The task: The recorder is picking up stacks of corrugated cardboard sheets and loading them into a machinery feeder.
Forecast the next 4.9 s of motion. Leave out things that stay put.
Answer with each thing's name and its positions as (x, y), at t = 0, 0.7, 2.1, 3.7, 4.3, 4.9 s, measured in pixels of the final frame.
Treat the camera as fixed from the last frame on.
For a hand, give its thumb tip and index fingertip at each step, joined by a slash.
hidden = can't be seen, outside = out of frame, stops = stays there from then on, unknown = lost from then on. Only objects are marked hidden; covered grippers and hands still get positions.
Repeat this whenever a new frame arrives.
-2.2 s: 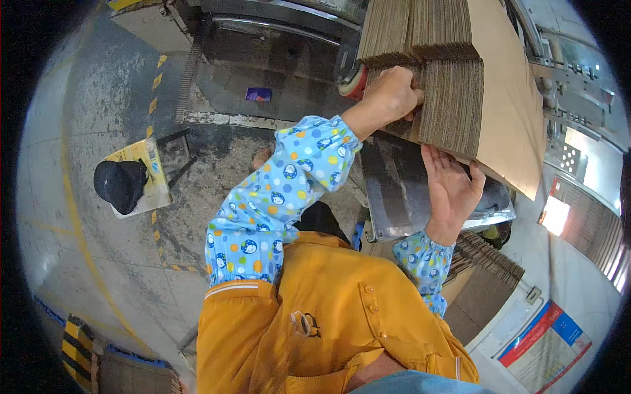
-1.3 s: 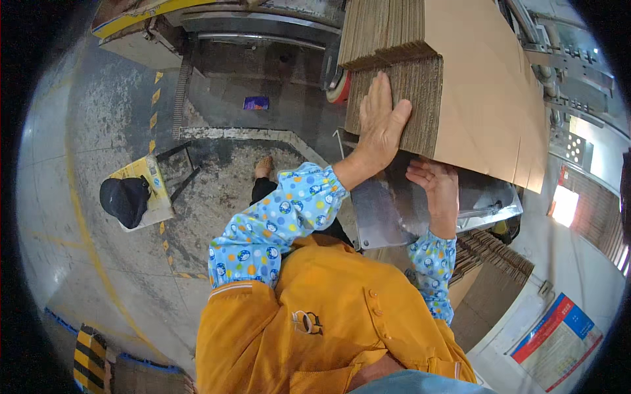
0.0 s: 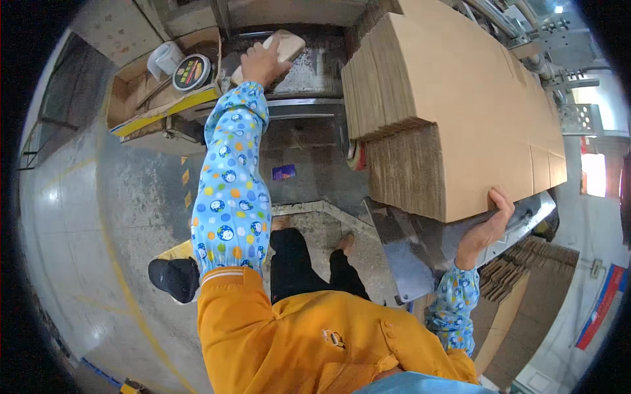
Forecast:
pale wooden block: (274, 54) (391, 64) (324, 62) hidden hidden hidden
left hand: (289, 62)/(277, 36) (398, 107)/(377, 37) (315, 73)/(316, 49) (494, 205)/(489, 199) (483, 179)/(474, 176) (471, 182)/(463, 180)
right hand: (503, 214)/(493, 192) (509, 215)/(504, 187) (415, 204)/(414, 194) (530, 237)/(528, 235) (518, 175)/(516, 173) (540, 176)/(535, 173)

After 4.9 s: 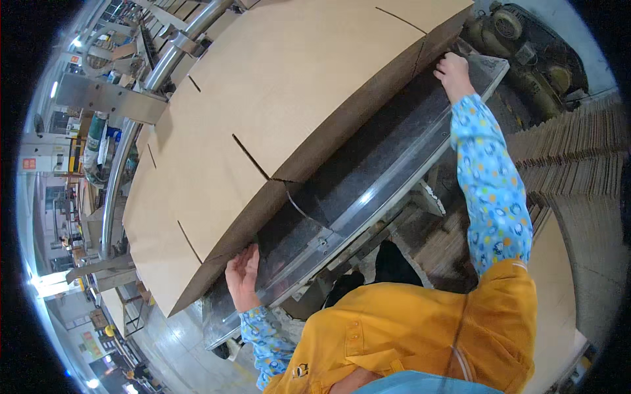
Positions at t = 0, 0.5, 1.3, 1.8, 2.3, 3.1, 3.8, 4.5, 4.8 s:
bundle of slotted corrugated cardboard sheets: hidden hidden hidden hidden hidden (490, 360) (486, 370) (480, 353) (473, 351)
left hand: (234, 254)/(244, 247) (239, 251)/(235, 244) (208, 298)/(203, 296) (177, 288)/(182, 282) (188, 308)/(181, 305) (427, 320)/(424, 304) (424, 323)/(430, 305) (422, 334)/(425, 319) (399, 362)/(410, 349)
right hand: (441, 53)/(435, 55) (428, 61)/(429, 56) (450, 30)/(455, 32) (343, 90)/(331, 77) (339, 230)/(342, 222) (396, 364)/(395, 360) (408, 367)/(408, 364) (443, 365)/(441, 349) (440, 370)/(444, 358)

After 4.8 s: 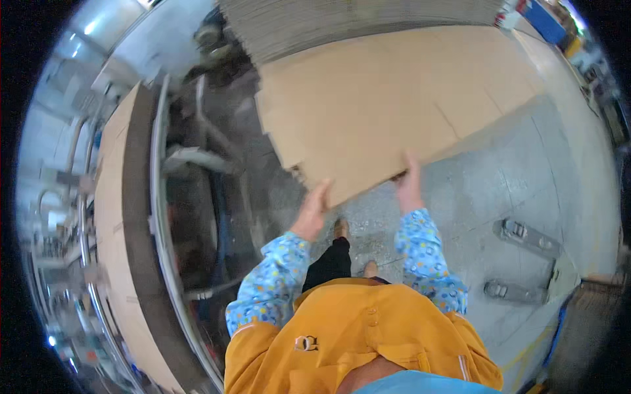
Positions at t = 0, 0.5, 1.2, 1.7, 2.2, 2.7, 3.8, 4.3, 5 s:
bundle of slotted corrugated cardboard sheets: (389, 103) (410, 157) (380, 179) (390, 119) (334, 60) (276, 105) (287, 69) (298, 72) (276, 90)
left hand: (333, 190)/(332, 175) (364, 258)/(352, 244) (370, 300)/(366, 292) (319, 239)/(227, 198) (219, 147)/(158, 125) (165, 202)/(129, 175) (190, 154)/(151, 138) (229, 183)/(195, 166) (231, 183)/(206, 171)
right hand: (411, 152)/(403, 149) (457, 218)/(446, 209) (470, 217)/(456, 211) (497, 94)/(473, 76) outside outside outside outside outside

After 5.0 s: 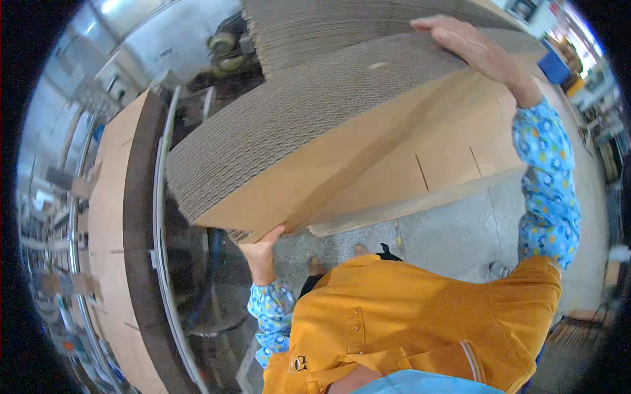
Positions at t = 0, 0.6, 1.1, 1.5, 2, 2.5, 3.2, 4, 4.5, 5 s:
bundle of slotted corrugated cardboard sheets: (345, 133) (325, 129) (335, 160) (309, 187) (309, 236) (252, 251) (168, 294) (170, 259) (162, 277) (159, 267)
left hand: (283, 227)/(250, 207) (250, 255)/(212, 238) (275, 321)/(245, 312) (282, 353)/(254, 347) outside outside outside outside outside outside
right hand: (435, 29)/(416, 18) (477, 128)/(461, 137) (471, 136)/(462, 133) (466, 146)/(462, 141) (445, 174)/(447, 158) (392, 222)/(369, 198) (150, 215)/(150, 209) (134, 219)/(146, 221) (126, 223)/(145, 222) (158, 203)/(161, 202)

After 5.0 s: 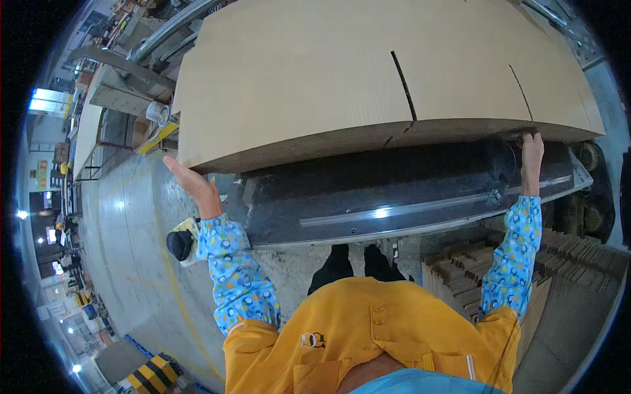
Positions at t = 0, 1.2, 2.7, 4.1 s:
bundle of slotted corrugated cardboard sheets: (375, 69) (375, 69) (410, 70) (367, 46)
left hand: (164, 161)/(179, 147) (163, 158)/(167, 150) (153, 183)/(152, 175) (216, 150)/(218, 152)
right hand: (526, 134)/(525, 137) (588, 151)/(583, 152) (602, 148)/(595, 140) (434, 120)/(440, 120)

